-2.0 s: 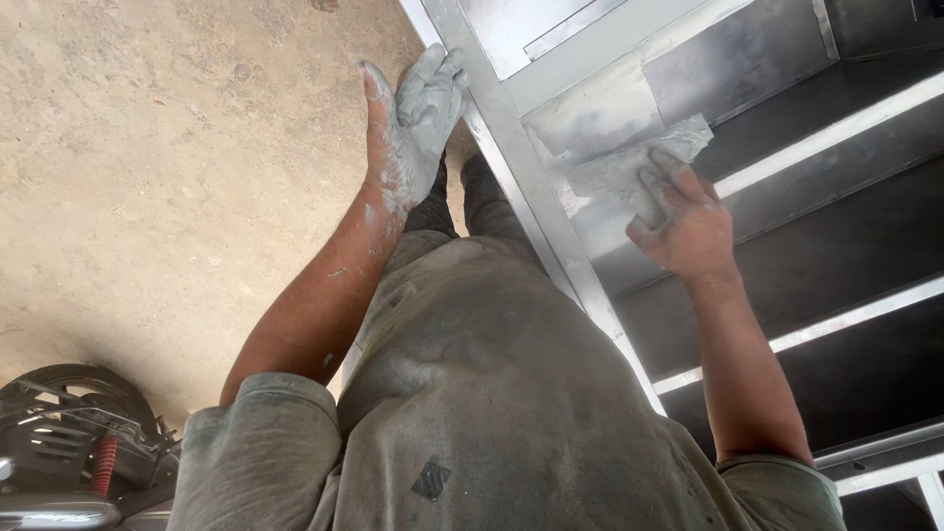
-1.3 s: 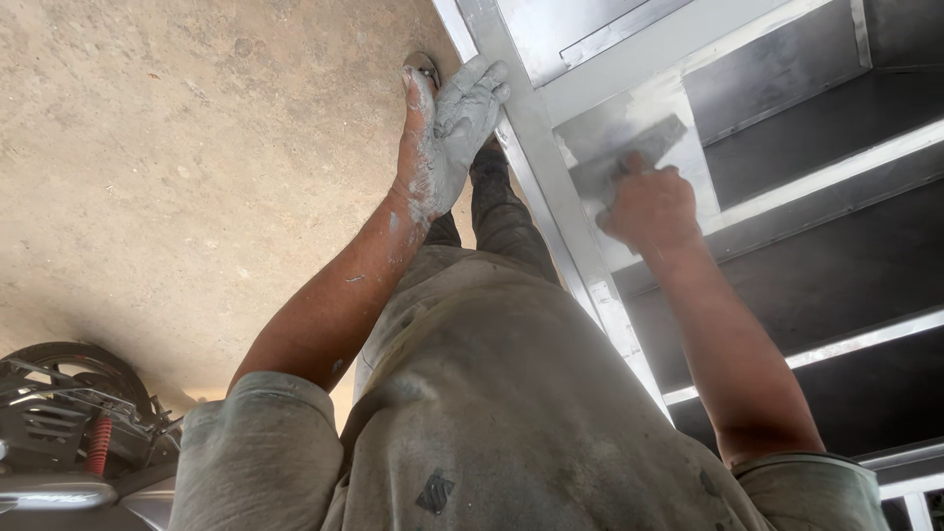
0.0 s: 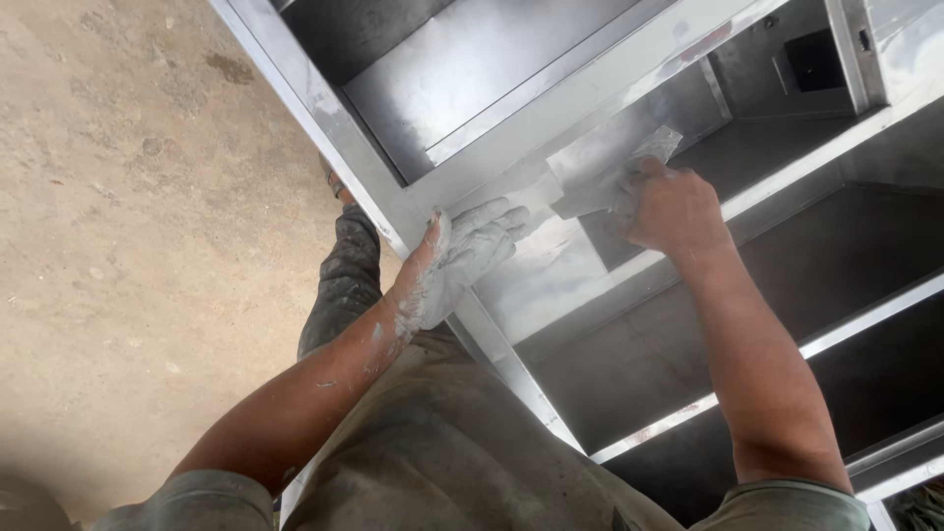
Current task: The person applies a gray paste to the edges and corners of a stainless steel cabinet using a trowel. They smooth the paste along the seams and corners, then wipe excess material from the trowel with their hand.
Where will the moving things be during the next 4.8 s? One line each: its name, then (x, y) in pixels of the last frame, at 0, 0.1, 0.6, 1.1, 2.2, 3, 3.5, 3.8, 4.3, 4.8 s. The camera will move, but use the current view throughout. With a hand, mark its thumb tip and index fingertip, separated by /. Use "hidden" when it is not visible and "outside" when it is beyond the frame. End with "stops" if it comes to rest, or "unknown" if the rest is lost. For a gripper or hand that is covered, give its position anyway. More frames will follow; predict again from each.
wide trowel coated in gray paste: (617, 183) (648, 148) (670, 138) (534, 179) (563, 263) (612, 169) (629, 126) (675, 245) (484, 383) (469, 210)
left hand: (434, 199)/(505, 196) (427, 204)/(498, 197) (429, 211)/(497, 209) (265, 189)/(366, 156) (325, 170)/(416, 164) (331, 170)/(416, 159) (373, 183)/(453, 175) (449, 235)/(519, 202) (522, 246)/(522, 178) (466, 278)/(465, 250)
right hand: (621, 224)/(633, 180) (645, 191)/(654, 145) (670, 192)/(685, 157) (530, 226)/(534, 181) (561, 301)/(557, 270) (611, 211)/(615, 172) (639, 152)/(633, 137) (655, 296)/(663, 243) (533, 416)/(477, 365) (580, 190)/(627, 143)

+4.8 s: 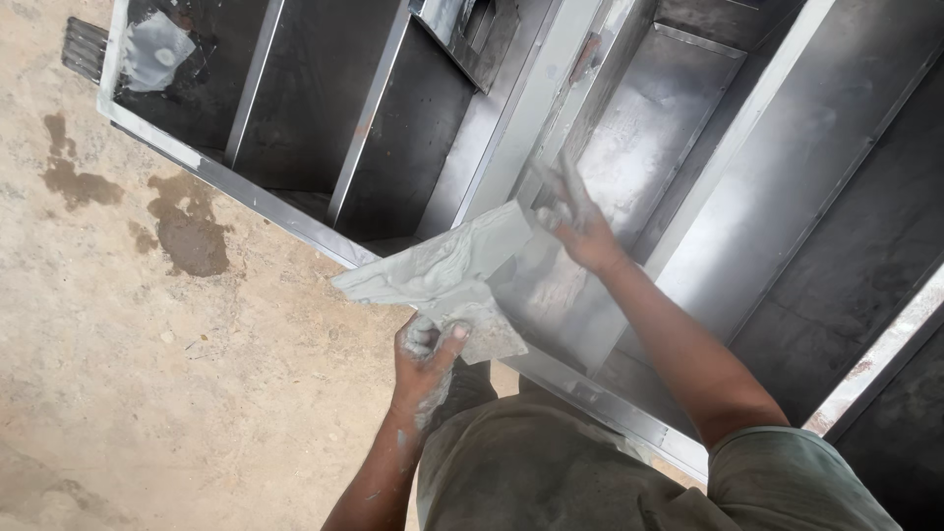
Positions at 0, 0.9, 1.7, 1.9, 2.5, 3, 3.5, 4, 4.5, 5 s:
wide trowel coated in gray paste: (447, 279) (390, 327) (406, 338) (446, 375) (474, 424) (424, 375) (452, 362) (454, 339) (455, 344) (446, 340)
left hand: (466, 327)/(463, 307) (400, 368)/(402, 344) (399, 394)/(403, 374) (401, 407)/(378, 410) (410, 440)/(423, 389) (382, 420)/(409, 377) (413, 407)/(426, 369) (415, 386)/(416, 350) (418, 387)/(434, 352) (414, 385)/(436, 350)
right hand: (544, 218)/(573, 160) (543, 211)/(552, 160) (547, 277)/(538, 238) (540, 329)/(576, 304) (518, 397)/(503, 375) (521, 318)/(494, 288) (602, 137)/(610, 80) (511, 316)/(496, 278) (553, 196)/(574, 135) (568, 222)/(542, 189)

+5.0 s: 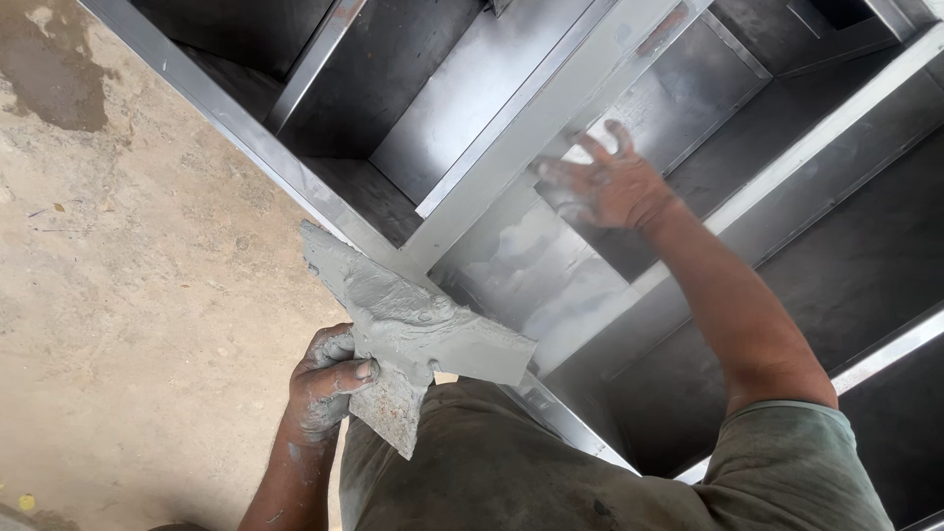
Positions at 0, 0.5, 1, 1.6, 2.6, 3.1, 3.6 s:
wide trowel coated in gray paste: (404, 324) (400, 316) (454, 274) (690, 255) (759, 60) (780, 4) outside
left hand: (357, 374)/(388, 332) (341, 367)/(380, 332) (412, 324)/(424, 299) (600, 137)/(697, 179) outside (654, 168)/(664, 186) (657, 159)/(678, 181)
right hand: (559, 212)/(541, 166) (567, 143)/(614, 92) (533, 333)/(536, 282) (675, 326)/(755, 288) unknown

